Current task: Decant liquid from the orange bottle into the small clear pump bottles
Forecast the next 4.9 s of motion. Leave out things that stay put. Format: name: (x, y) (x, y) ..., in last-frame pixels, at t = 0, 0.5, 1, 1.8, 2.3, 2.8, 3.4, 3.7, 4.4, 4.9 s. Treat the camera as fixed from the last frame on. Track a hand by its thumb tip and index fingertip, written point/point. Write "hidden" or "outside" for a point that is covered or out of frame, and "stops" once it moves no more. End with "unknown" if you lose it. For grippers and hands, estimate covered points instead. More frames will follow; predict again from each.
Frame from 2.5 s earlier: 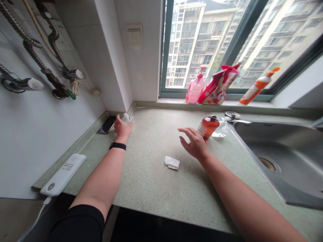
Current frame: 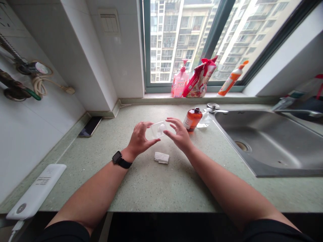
white pump head with tube: (163, 130) (165, 130) (172, 127) (203, 136) (201, 138) stops
orange bottle: (192, 119) (192, 119) (192, 119) (192, 119) (192, 119) (192, 119) (192, 119) (192, 119) (182, 120) (168, 119)
left hand: (161, 140)/(154, 126) (161, 142)/(155, 126) (155, 137)/(151, 123) (155, 137)/(151, 123) (156, 138)/(151, 122) (156, 138)/(151, 122) stops
right hand: (163, 131)/(164, 123) (161, 134)/(162, 128) (170, 131)/(172, 127) (199, 136)/(198, 138) (198, 139)/(198, 140) (197, 142)/(196, 139) (196, 141)/(197, 138) (196, 130)/(197, 125) (179, 126)/(184, 118) (165, 126)/(171, 117)

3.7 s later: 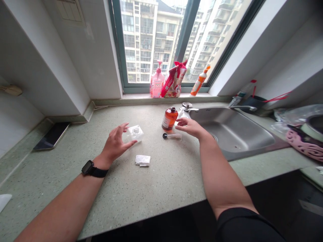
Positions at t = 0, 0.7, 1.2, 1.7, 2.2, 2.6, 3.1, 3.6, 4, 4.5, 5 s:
orange bottle: (170, 118) (161, 120) (147, 120) (148, 118) (146, 121) stops
left hand: (136, 141)/(129, 124) (135, 141)/(128, 125) (135, 143)/(128, 125) (134, 143)/(127, 133) stops
right hand: (174, 128)/(175, 123) (158, 125)/(163, 117) (145, 127)/(151, 117) (145, 127)/(152, 117) (148, 126)/(150, 116) (151, 126)/(149, 117) (153, 126)/(147, 116) stops

